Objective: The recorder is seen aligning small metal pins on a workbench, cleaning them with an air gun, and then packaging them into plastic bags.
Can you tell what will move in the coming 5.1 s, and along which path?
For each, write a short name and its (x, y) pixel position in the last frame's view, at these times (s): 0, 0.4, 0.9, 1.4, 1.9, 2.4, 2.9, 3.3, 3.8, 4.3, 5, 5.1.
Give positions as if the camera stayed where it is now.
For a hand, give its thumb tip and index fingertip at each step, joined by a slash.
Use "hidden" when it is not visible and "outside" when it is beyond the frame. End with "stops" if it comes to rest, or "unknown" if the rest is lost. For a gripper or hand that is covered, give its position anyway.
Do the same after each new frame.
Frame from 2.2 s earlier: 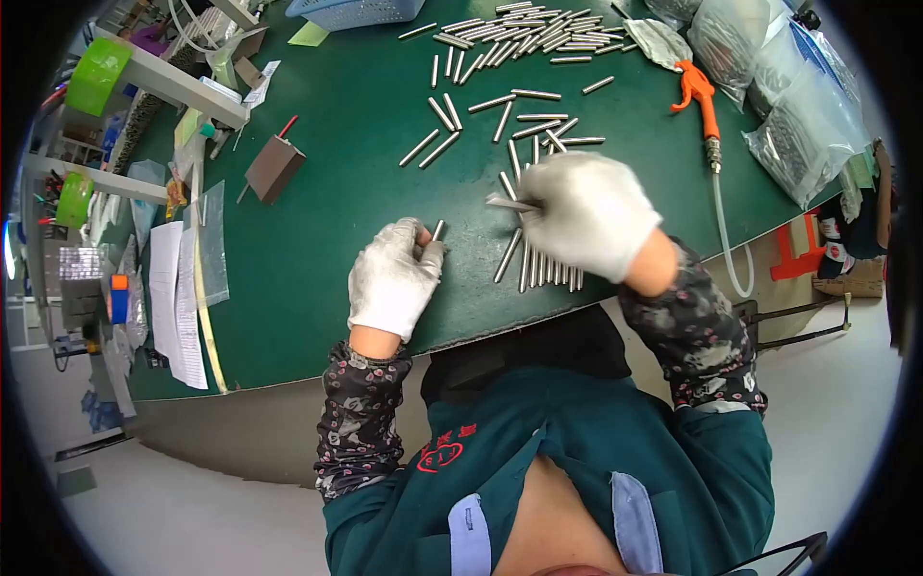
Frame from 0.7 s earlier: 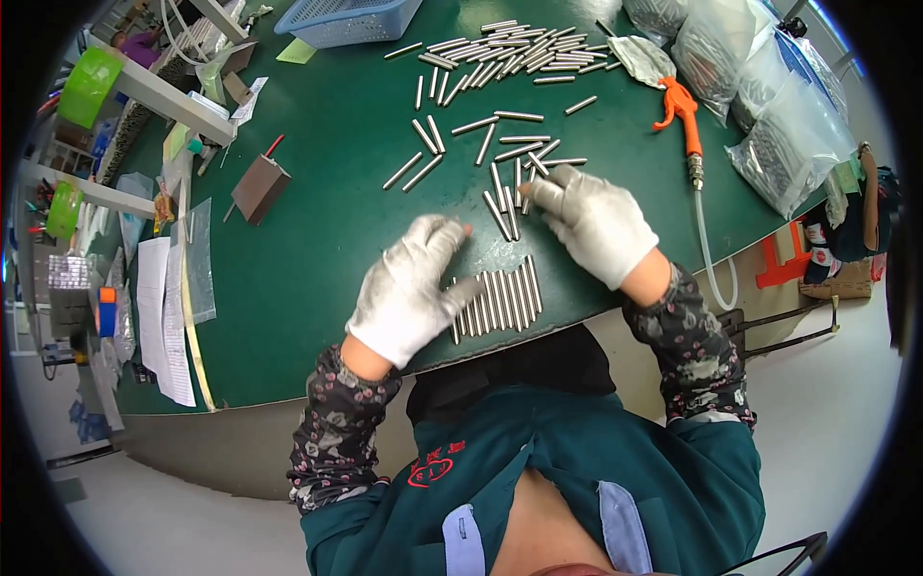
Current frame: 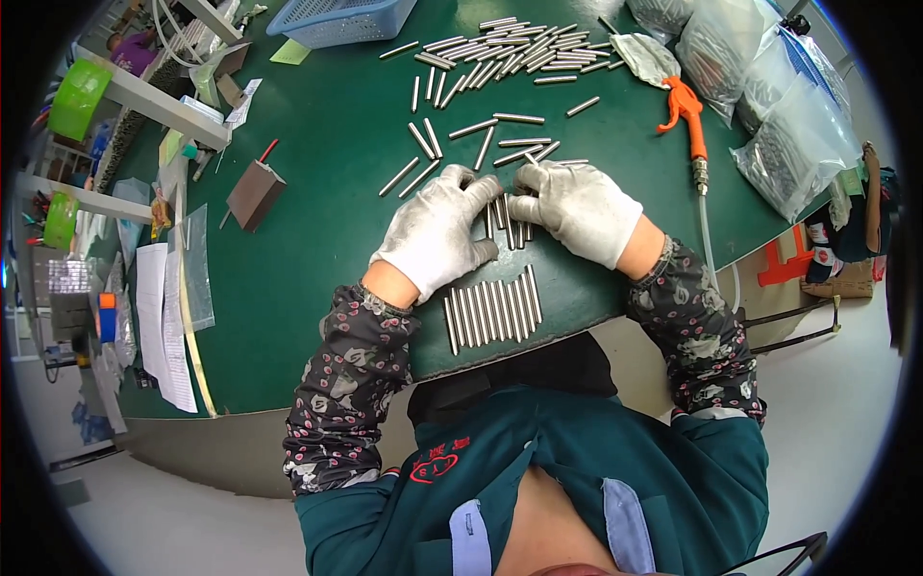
small bunch of metal pins: (522, 219) (531, 207) (508, 203) (499, 242) (488, 232) (555, 268) (557, 291) hidden hidden hidden hidden hidden
metal pin: hidden (474, 213) (476, 203) (475, 203) (458, 208) (436, 299) (443, 322) hidden hidden hidden hidden hidden
left hand: (487, 252)/(494, 190) (467, 241)/(471, 197) (479, 219)/(467, 184) (472, 219)/(467, 186) (436, 221)/(452, 191) (426, 320)/(422, 281) (455, 354)/(453, 284) (455, 328)/(446, 258) (504, 207)/(495, 159) (528, 175)/(515, 157) (524, 182)/(513, 168) (522, 180)/(514, 166)
right hand: (541, 213)/(516, 203) (548, 215)/(548, 207) (516, 214)/(522, 192) (514, 228)/(486, 224) (513, 223)/(500, 211) (558, 295)/(568, 256) (553, 325)/(539, 250) (547, 233)/(559, 181) (570, 186)/(573, 169) (580, 185)/(580, 173) stops

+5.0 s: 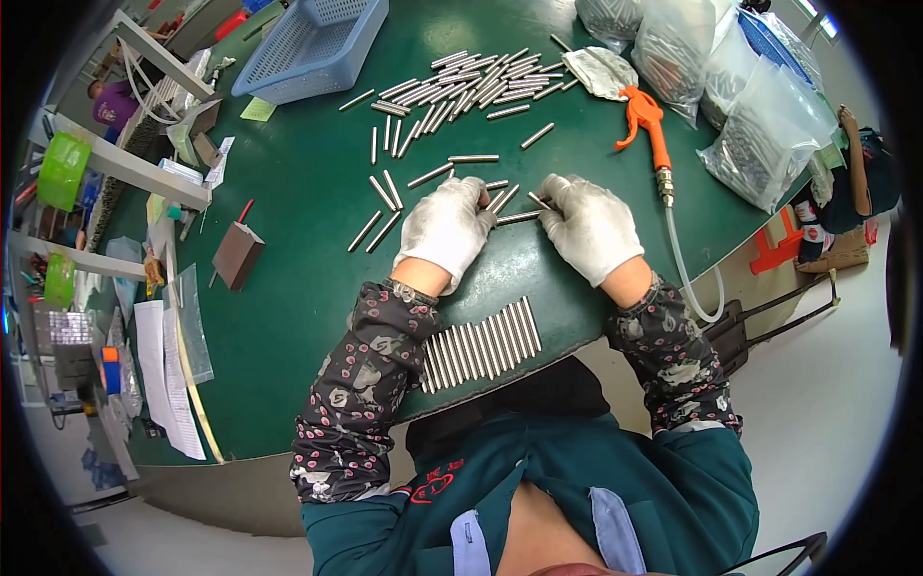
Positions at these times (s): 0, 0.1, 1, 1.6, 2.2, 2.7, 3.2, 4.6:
small bunch of metal pins: (534, 207) (532, 210) (517, 212) (518, 233) (571, 273) (548, 313) (543, 318) hidden
pair of metal pins: hidden hidden hidden (497, 186) (427, 257) (394, 341) (412, 359) hidden
left hand: (489, 217)/(476, 203) (486, 215)/(477, 202) (497, 234)/(485, 218) (482, 217)/(478, 194) (413, 267)/(399, 264) (411, 368)/(380, 338) (425, 391)/(410, 323) (383, 249)/(380, 233)
right hand: (550, 211)/(548, 202) (545, 214)/(545, 205) (528, 215)/(539, 208) (542, 225)/(527, 217) (582, 283)/(572, 260) (558, 348)/(543, 264) (546, 353)/(521, 284) (484, 189)/(469, 181)

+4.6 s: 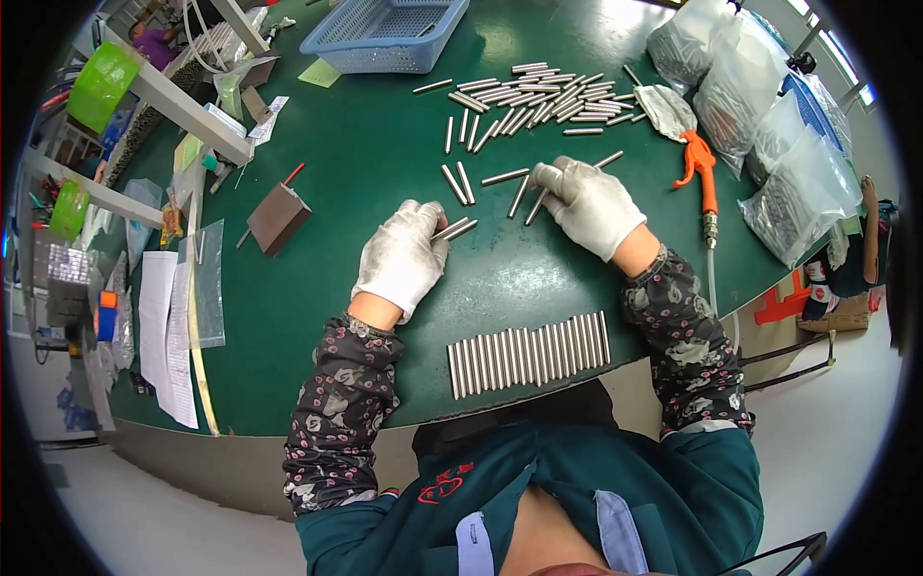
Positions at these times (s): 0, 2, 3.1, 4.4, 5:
pair of metal pins: (454, 229) (457, 174) (400, 359) (418, 364) (444, 380)
small bunch of metal pins: (537, 204) (516, 219) (617, 296) (631, 325) (623, 327)
left hand: (437, 241)/(436, 225) (446, 180)/(439, 171) (377, 356)/(379, 347) (395, 366)/(390, 346) (442, 401)/(442, 330)
right hand: (548, 201)/(534, 190) (531, 216)/(524, 208) (632, 303)/(628, 288) (634, 312)/(630, 286) (624, 357)/(612, 295)

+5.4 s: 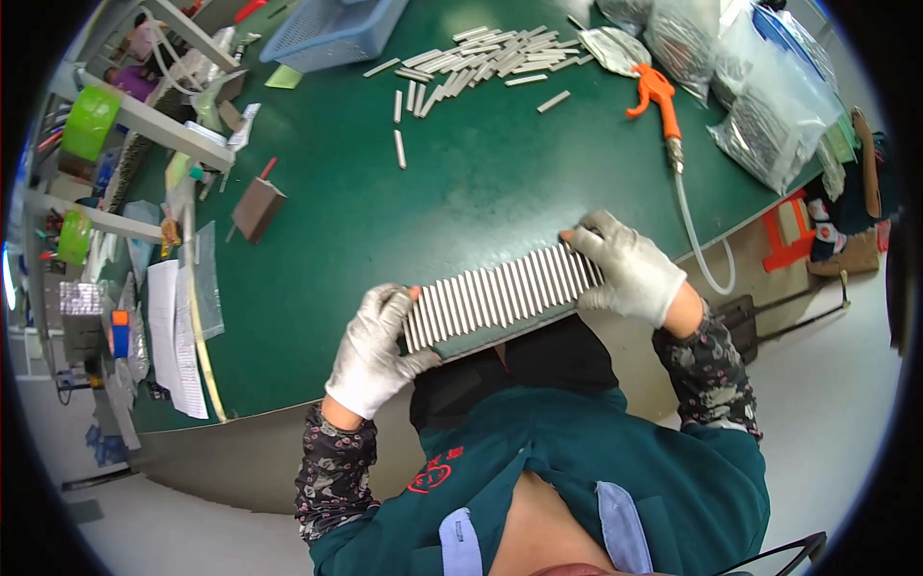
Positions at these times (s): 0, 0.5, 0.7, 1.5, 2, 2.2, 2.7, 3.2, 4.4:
orange air gun: (656, 91) (656, 91) (656, 91) (656, 91) (650, 152) (613, 280) (683, 363) (668, 368) (655, 375)
row of metal pins: (502, 292) (514, 294) (514, 294) (514, 294) (514, 294) (514, 294) (514, 294) (565, 289) (538, 289)
metal pin: (399, 148) (394, 160) (392, 163) (383, 332) hidden hidden hidden hidden hidden
left hand: (428, 358)/(416, 291) (406, 167)/(399, 139) (391, 173)/(389, 159) (389, 337)/(378, 320) (433, 283)/(427, 236) (543, 288)/(554, 241) (572, 328)/(620, 225) (545, 337)/(596, 251) (524, 341)/(573, 232)
right hand: (587, 297)/(569, 236) (607, 299)/(597, 231) (597, 293)/(587, 232) (647, 149)/(674, 135) (692, 252)/(691, 220) (669, 337)/(671, 304) (653, 393)/(641, 372) (652, 387)/(654, 376) (637, 397)/(640, 386)

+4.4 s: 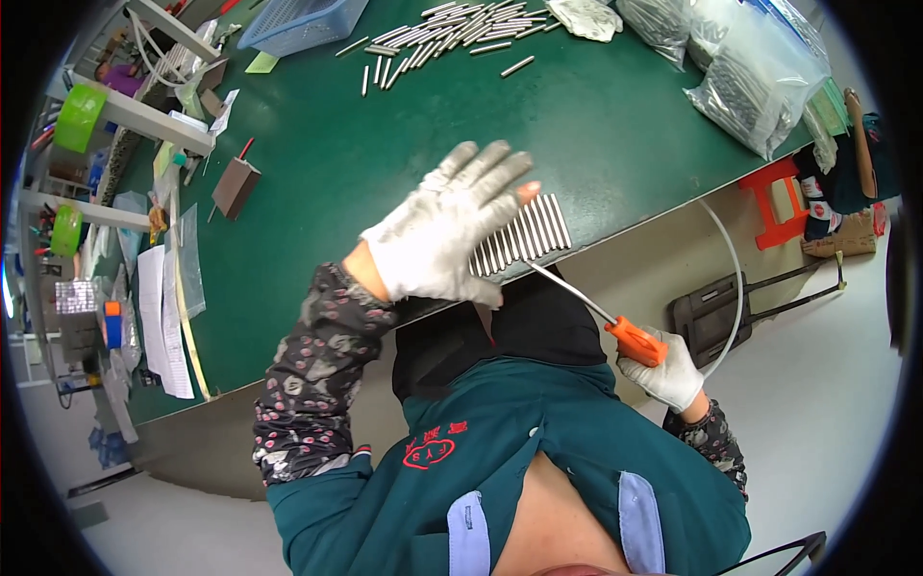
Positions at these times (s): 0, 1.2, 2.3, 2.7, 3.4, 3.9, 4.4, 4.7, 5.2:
orange air gun: (635, 340) (597, 342) (599, 332) (673, 265) (625, 56) (612, 60) stops
row of metal pins: (498, 245) (450, 259) (452, 257) (463, 250) (463, 250) (453, 258) (475, 254) (485, 245) (485, 252)
left hand: (491, 304)/(535, 187) (437, 329)/(449, 207) (412, 351)/(423, 248) (419, 342)/(415, 237) (356, 303)/(326, 254) (390, 331)/(354, 277) (468, 364)/(480, 271) (484, 360)/(496, 263) (386, 309)/(346, 270)
right hand: (619, 366)/(623, 354) (589, 369)/(596, 355) (591, 359)/(596, 347) (647, 297)/(646, 263) (654, 75)/(656, 47) (535, 303)/(526, 214) unknown

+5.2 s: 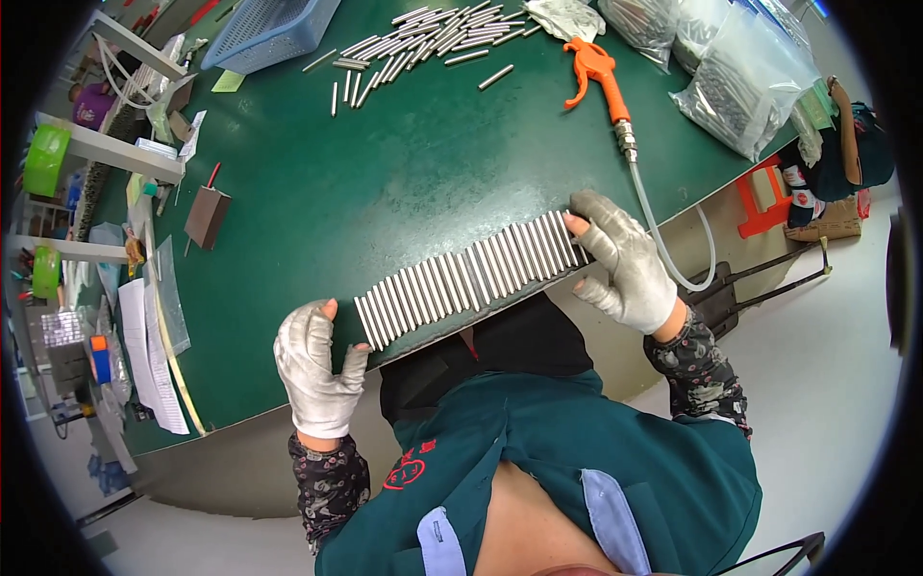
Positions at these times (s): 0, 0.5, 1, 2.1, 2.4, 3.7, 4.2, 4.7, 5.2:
row of metal pins: (470, 278) (474, 274) (478, 266) (480, 270) (486, 264) stops
left hand: (373, 341)/(329, 304) (400, 356)/(359, 317) (522, 362)/(533, 295) (452, 363)/(425, 296) (398, 336)/(362, 300) (334, 321)/(306, 304) (291, 314)/(266, 299) (300, 277)/(281, 254) (302, 202)/(298, 182)
right hand: (572, 287)/(570, 217) (574, 319)/(575, 256) (595, 296)/(607, 258) (600, 277)/(605, 247) (599, 265)/(601, 228) (678, 462)/(717, 453) (686, 277)/(690, 208) (857, 226)/(862, 207) (853, 231)/(856, 225)

